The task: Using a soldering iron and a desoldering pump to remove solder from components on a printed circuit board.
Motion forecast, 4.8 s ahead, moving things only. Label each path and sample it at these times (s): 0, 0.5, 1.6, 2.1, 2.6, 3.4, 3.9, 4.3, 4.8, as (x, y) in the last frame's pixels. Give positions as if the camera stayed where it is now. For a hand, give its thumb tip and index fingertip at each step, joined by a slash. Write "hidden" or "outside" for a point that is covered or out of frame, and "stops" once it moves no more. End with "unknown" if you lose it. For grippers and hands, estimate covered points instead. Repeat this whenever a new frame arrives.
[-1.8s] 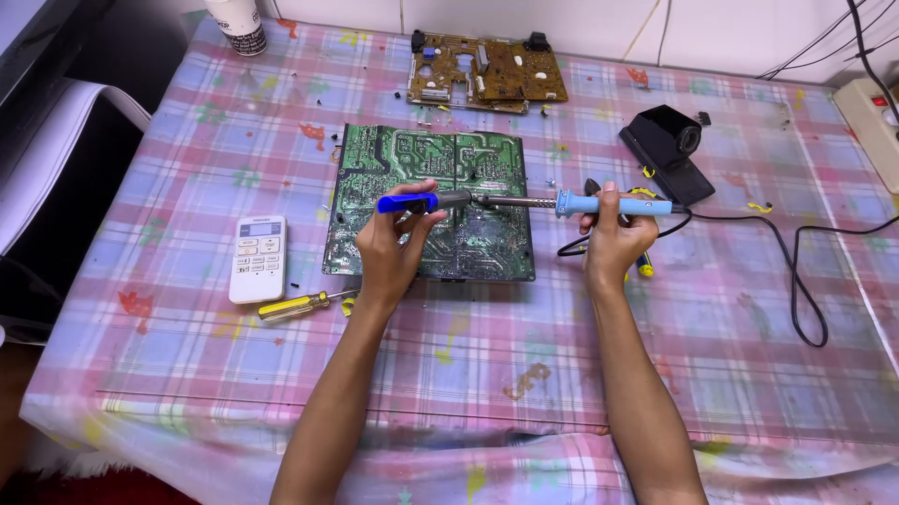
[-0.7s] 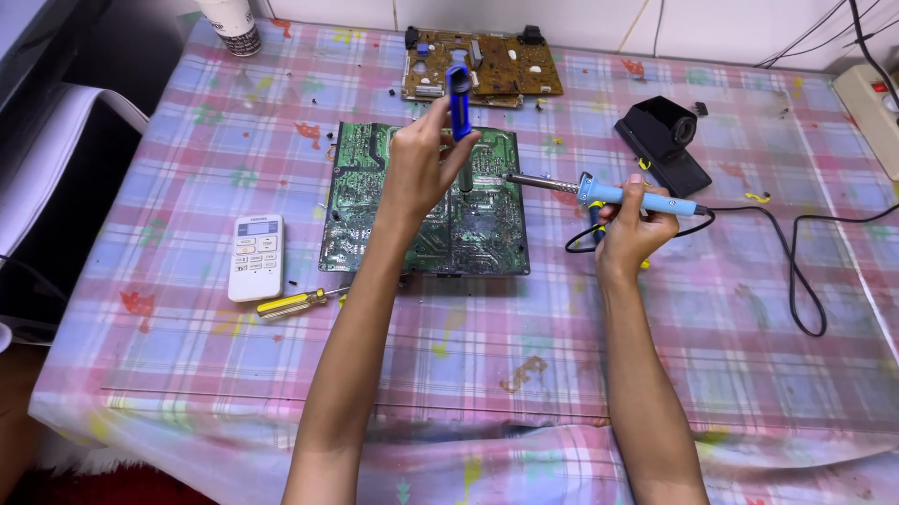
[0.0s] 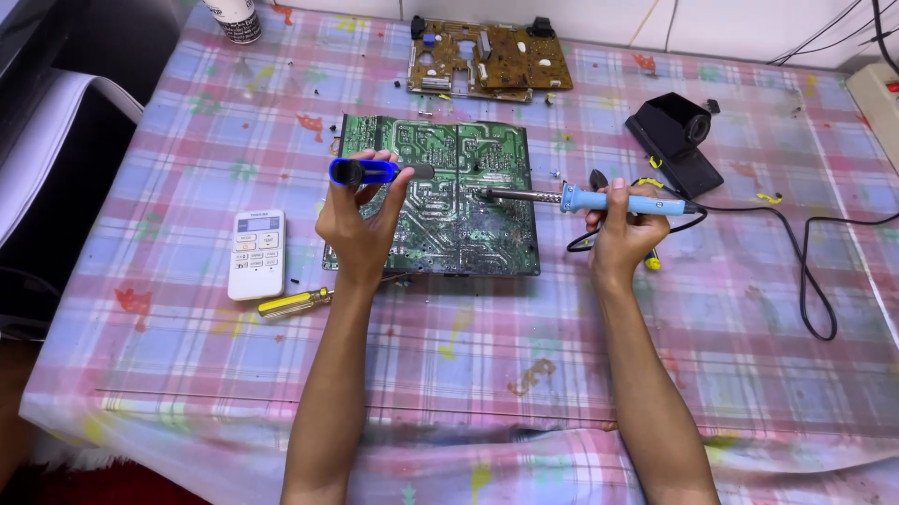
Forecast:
light blue soldering iron: (590, 201) (579, 200) (582, 201) (577, 204) (537, 152) (574, 190) (581, 205) (565, 168) (515, 111)
blue and grey desoldering pump: (384, 171) (386, 172) (384, 172) (383, 173) (364, 170) (356, 168) (376, 171) (365, 170) (349, 169)
left hand: (409, 171)/(369, 154) (410, 171)/(373, 156) (409, 171)/(372, 155) (408, 171)/(371, 154) (390, 168)/(347, 152) (383, 163)/(342, 148) (401, 167)/(365, 155) (389, 164)/(352, 152) (374, 167)/(334, 150)
right hand: (620, 175)/(608, 195) (609, 178)/(600, 195) (613, 179)/(604, 195) (603, 177)/(594, 196) (518, 134)/(536, 142) (590, 168)/(588, 188) (604, 185)/(593, 200) (572, 142)/(574, 163) (496, 98)/(506, 106)

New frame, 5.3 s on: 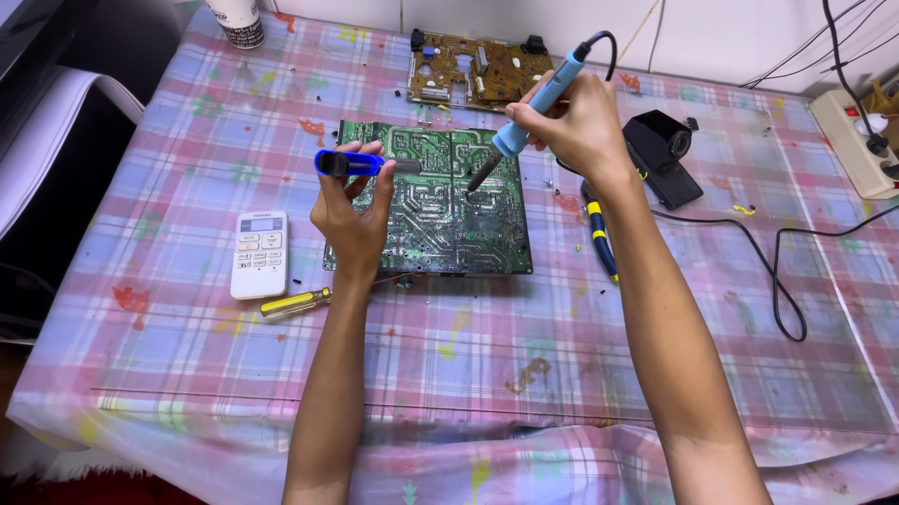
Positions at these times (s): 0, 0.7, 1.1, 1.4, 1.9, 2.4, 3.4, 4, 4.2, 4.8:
light blue soldering iron: (527, 121) (513, 124) (565, 154) (572, 199) (569, 204) stops
right hand: (509, 108)/(516, 115) (492, 116)/(504, 122) (557, 136)/(562, 146) (588, 179)/(584, 192) (585, 186)/(580, 199) (584, 187)/(581, 200) (584, 188)/(580, 200) stops

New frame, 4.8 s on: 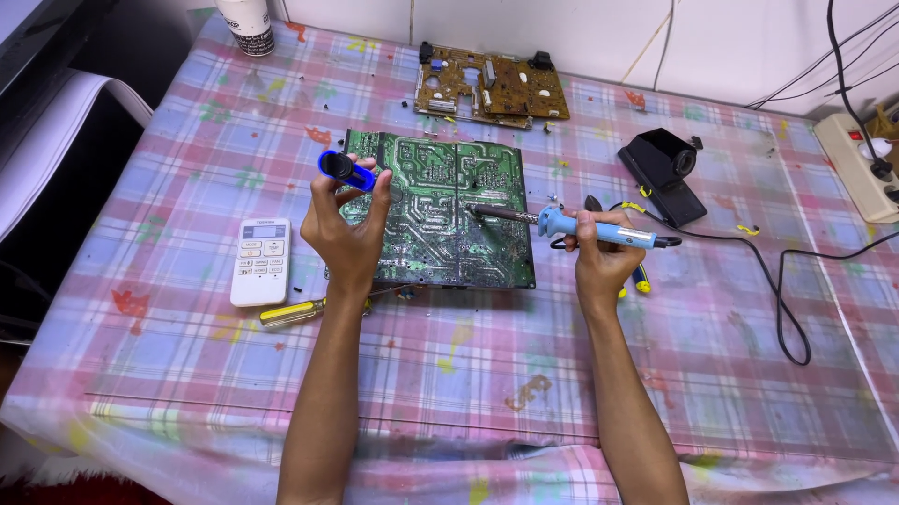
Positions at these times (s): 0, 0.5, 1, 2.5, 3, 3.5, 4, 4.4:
light blue soldering iron: (566, 224) (566, 223) (555, 194) (493, 139) (494, 142) (493, 141) (489, 141) (498, 139)
blue and grey desoldering pump: (358, 175) (356, 175) (352, 173) (305, 198) (301, 212) (275, 199) (317, 179) (349, 169)
left hand: (387, 171)/(351, 160) (386, 171)/(349, 160) (384, 170)/(345, 158) (263, 210)/(318, 208) (265, 193)/(294, 190) (263, 189)/(250, 210) (341, 171)/(323, 158) (380, 170)/(341, 143)
right hand: (580, 207)/(577, 218) (580, 207)/(577, 219) (560, 175)/(564, 189) (473, 148)/(485, 149) (473, 150)/(486, 147) (473, 146)/(487, 146) (468, 152)/(476, 149) (484, 142)/(489, 144)

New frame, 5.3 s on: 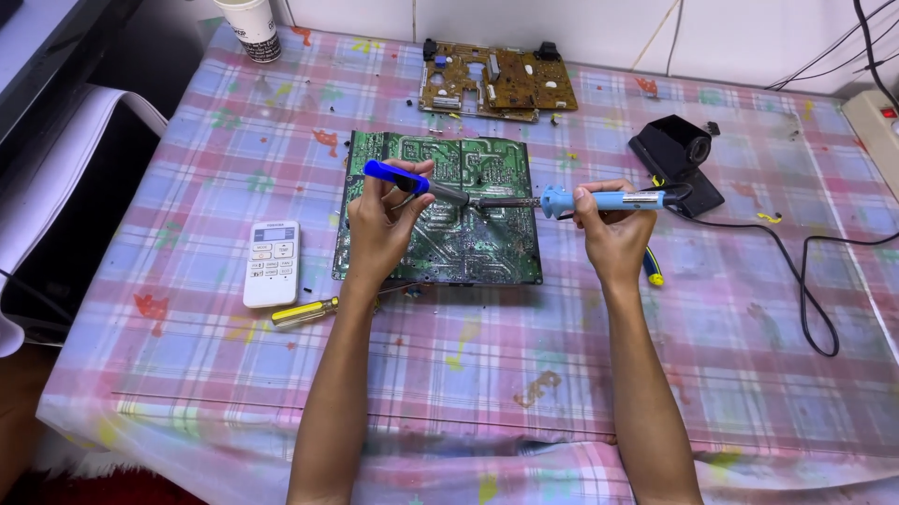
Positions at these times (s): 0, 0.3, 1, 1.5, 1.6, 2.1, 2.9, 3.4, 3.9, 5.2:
light blue soldering iron: (569, 202) (570, 205) (611, 200) (588, 208) (585, 210) (575, 211) (564, 238) (563, 237) (562, 238) (517, 132)
blue and grey desoldering pump: (417, 184) (420, 185) (450, 147) (341, 164) (353, 171) (361, 172) stops
left hand: (431, 192)/(410, 168) (431, 194)/(413, 171) (462, 158)/(453, 135) (359, 165)/(329, 157) (369, 169)/(340, 160) (375, 173)/(349, 162) stops
right hand: (575, 187)/(580, 191) (575, 191)/(580, 193) (625, 185)/(626, 192) (608, 188)/(604, 198) (604, 189)/(601, 199) (591, 192)/(589, 202) (571, 220)/(569, 236) (573, 222)/(571, 236) (570, 226)/(571, 240) (500, 128)/(507, 129)

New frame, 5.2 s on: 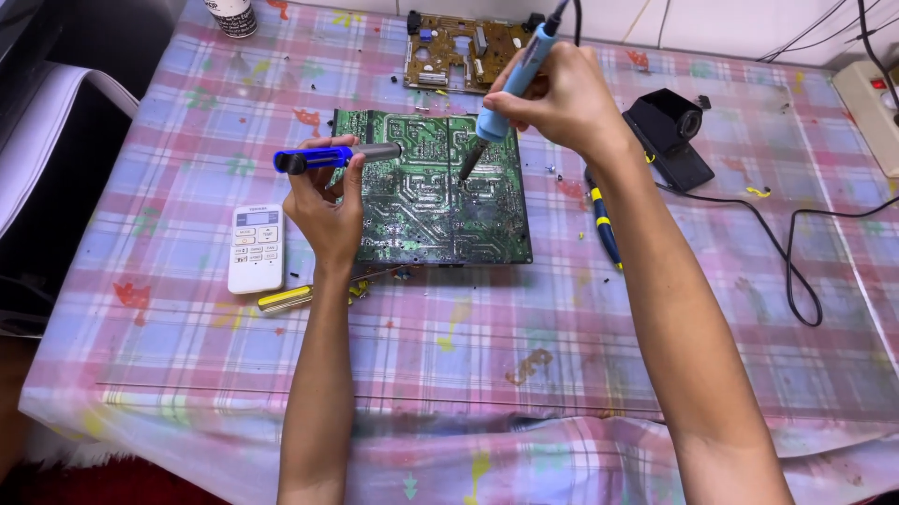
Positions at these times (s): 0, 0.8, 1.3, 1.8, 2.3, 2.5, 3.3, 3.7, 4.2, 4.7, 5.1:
light blue soldering iron: (504, 104) (569, 188) (575, 205) (573, 202) (553, 126) (545, 105) (539, 112) (537, 110) (535, 110) (546, 124) (558, 128)
blue and grey desoldering pump: (340, 156) (353, 159) (352, 158) (351, 159) (342, 158) (337, 157) (321, 214) (302, 179) (348, 158) (407, 175) (404, 173)
left hand: (360, 157)/(330, 141) (371, 160)/(340, 148) (369, 160)/(340, 146) (369, 160)/(338, 147) (360, 158)/(328, 145) (358, 158)/(326, 142) (309, 237)/(356, 221) (301, 181)/(272, 195) (377, 173)/(352, 143) (427, 180)/(398, 163) (419, 178)/(395, 163)
right hand: (486, 100)/(494, 101) (576, 170)/(571, 182) (589, 189)/(584, 199) (590, 182)/(582, 194) (540, 110)/(548, 121) (532, 87)/(537, 105) (522, 99)/(529, 108) (520, 98)/(529, 107) (519, 94)/(528, 106) (534, 122)/(536, 113) (546, 123)/(549, 115)

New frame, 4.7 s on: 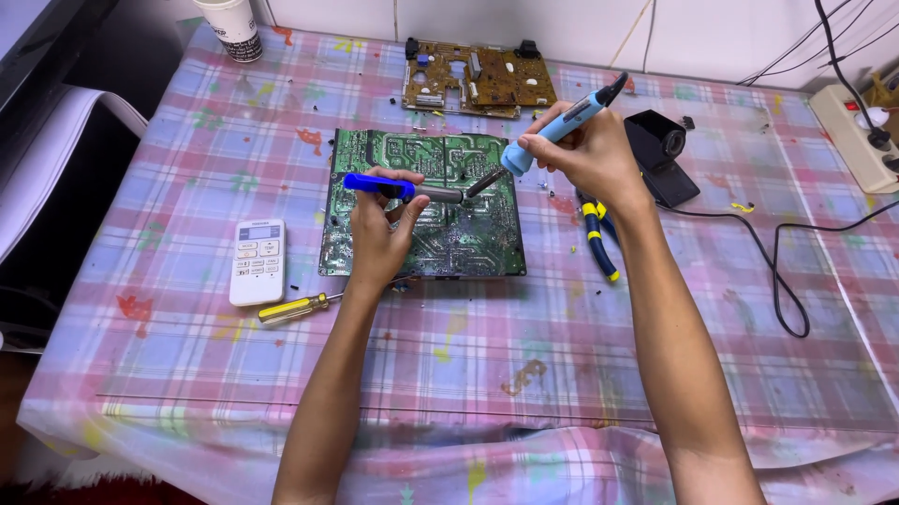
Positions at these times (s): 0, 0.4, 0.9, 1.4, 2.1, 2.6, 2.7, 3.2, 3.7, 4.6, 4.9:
light blue soldering iron: (535, 142) (547, 145) (567, 175) (601, 183) (574, 196) (613, 197) (610, 199) (600, 200) (590, 187) (551, 124) (546, 123)
blue and grey desoldering pump: (405, 189) (402, 188) (408, 187) (449, 134) (332, 179) (352, 181) (355, 181) (356, 180) (351, 182) (359, 183) (365, 193)
left hand: (424, 194)/(396, 178) (416, 192)/(394, 178) (423, 191)/(401, 176) (462, 150)/(445, 118) (345, 172)/(311, 175) (366, 175)/(336, 174) (368, 176)/(337, 174) (369, 176)/(339, 175) (366, 176)/(336, 173) (372, 181)/(346, 165) (386, 186)/(371, 177)
right hand: (524, 140)/(525, 132) (535, 140)/(538, 134) (570, 161)/(571, 161) (616, 171)/(615, 178) (592, 177)/(585, 188) (636, 181)/(622, 191) (632, 182)/(619, 192) (624, 180)/(615, 190) (603, 156)/(598, 175) (534, 117)/(544, 123) (529, 117)/(538, 124)

